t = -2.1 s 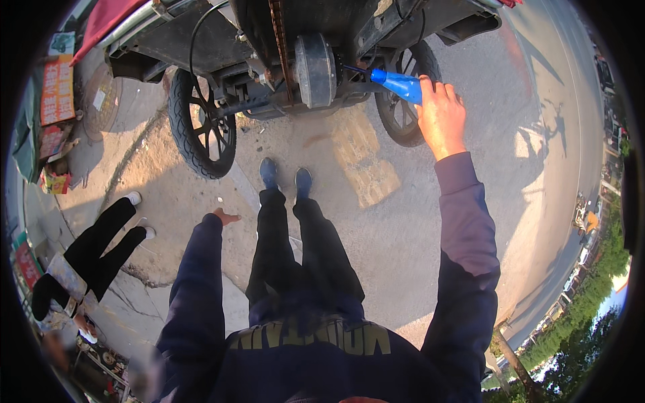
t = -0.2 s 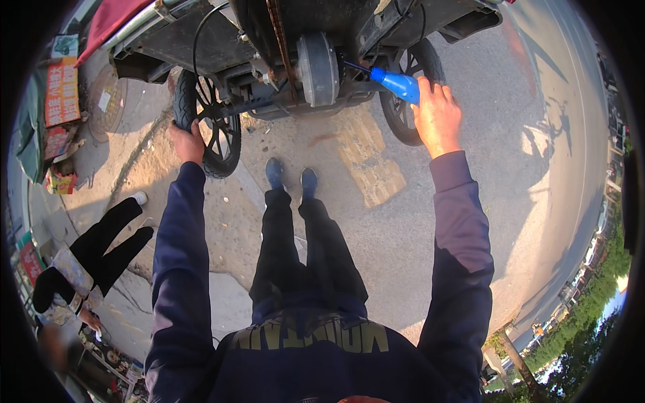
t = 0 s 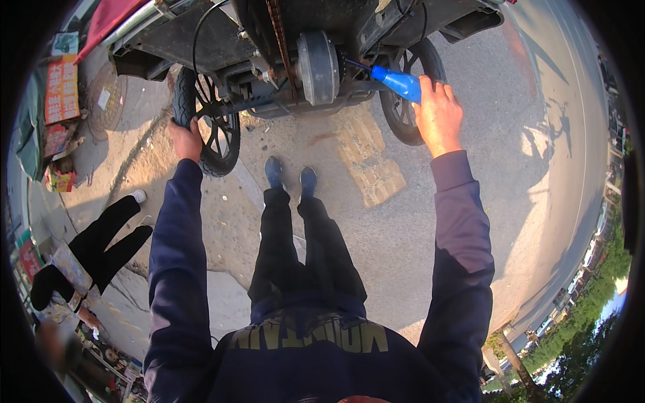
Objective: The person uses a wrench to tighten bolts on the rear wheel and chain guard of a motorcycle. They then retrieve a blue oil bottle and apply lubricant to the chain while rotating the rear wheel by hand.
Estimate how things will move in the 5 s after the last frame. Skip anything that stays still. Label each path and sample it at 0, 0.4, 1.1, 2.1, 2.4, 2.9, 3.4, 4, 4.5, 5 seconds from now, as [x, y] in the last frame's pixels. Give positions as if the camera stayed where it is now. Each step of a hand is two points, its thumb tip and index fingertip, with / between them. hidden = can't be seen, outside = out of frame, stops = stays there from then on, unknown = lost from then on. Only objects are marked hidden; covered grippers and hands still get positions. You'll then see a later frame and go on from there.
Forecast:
left hand: [195, 116]/[172, 116] [192, 103]/[171, 108] [240, 215]/[225, 209] [183, 155]/[184, 158] [178, 110]/[169, 115] [231, 181]/[217, 181] [179, 147]/[187, 149] [202, 123]/[184, 128] [181, 162]/[188, 166] [214, 154]/[193, 153]

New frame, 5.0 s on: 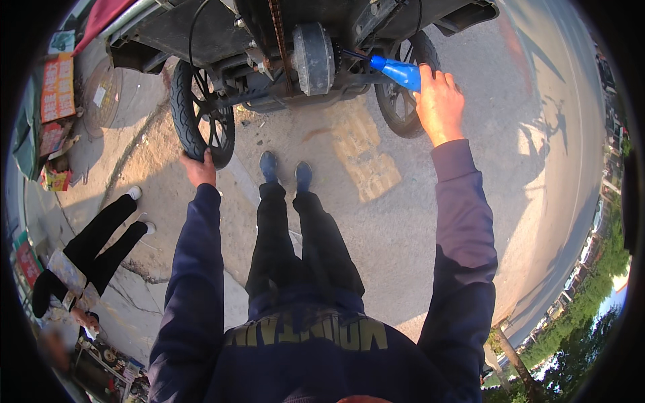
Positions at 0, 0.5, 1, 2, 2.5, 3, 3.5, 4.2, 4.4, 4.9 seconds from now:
left hand: [204, 151]/[183, 151] [162, 119]/[165, 124] [193, 177]/[188, 176] [171, 140]/[176, 141] [191, 135]/[181, 144] [184, 122]/[172, 135] [180, 93]/[163, 103] [218, 213]/[215, 216] [223, 213]/[218, 216] [222, 209]/[215, 209]

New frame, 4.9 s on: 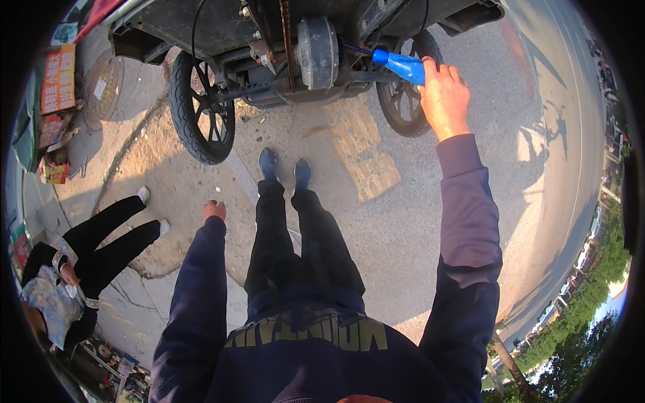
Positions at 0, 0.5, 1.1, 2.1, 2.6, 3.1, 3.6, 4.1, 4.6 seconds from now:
blue oil bottle: [407, 68] [409, 67] [407, 71] [405, 76] [407, 73] [407, 69] [406, 65] [406, 71] [410, 83]
left hand: [222, 202]/[215, 202] [192, 164]/[190, 166] [176, 89]/[170, 94] [229, 209]/[220, 209] [185, 161]/[187, 167] [191, 168]/[192, 173] [170, 133]/[174, 136] [182, 80]/[173, 87] [211, 141]/[197, 143]
right hand: [427, 85]/[427, 61] [427, 87]/[428, 61] [423, 88]/[428, 68] [423, 96]/[426, 72] [427, 89]/[428, 71] [428, 86]/[427, 61] [426, 83]/[426, 57] [417, 89]/[424, 65] [416, 102]/[426, 79]

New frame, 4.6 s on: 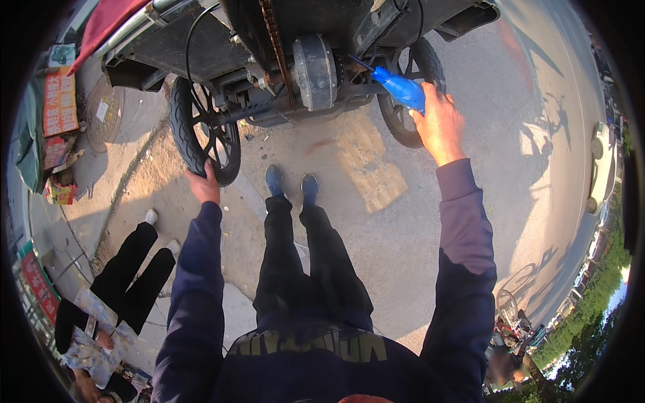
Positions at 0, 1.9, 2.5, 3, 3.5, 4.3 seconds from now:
blue oil bottle: [406, 92] [401, 79] [394, 79] [403, 84] [401, 82] [396, 80]
left hand: [212, 166]/[198, 169] [248, 230]/[235, 228] [161, 103]/[152, 114] [246, 230]/[237, 232] [227, 224]/[229, 232] [240, 247]/[236, 252]
right hand: [414, 111]/[423, 86] [420, 106]/[420, 82] [415, 95]/[418, 76] [424, 104]/[426, 82] [421, 102]/[424, 78] [412, 100]/[419, 77]

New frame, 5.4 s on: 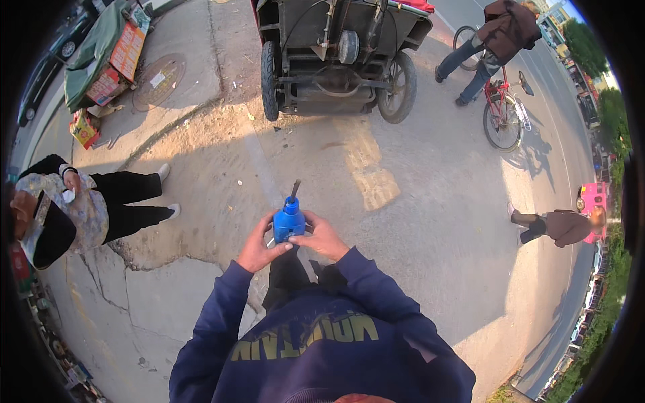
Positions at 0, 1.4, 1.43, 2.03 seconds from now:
blue oil bottle: [289, 222] [229, 354] [227, 350] [213, 341]
left hand: [291, 247]/[276, 211] [231, 352]/[232, 358] [229, 350]/[230, 355] [216, 339]/[216, 346]
right hand: [293, 239]/[293, 213] [260, 351]/[259, 345] [260, 351]/[258, 345] [247, 355]/[246, 350]

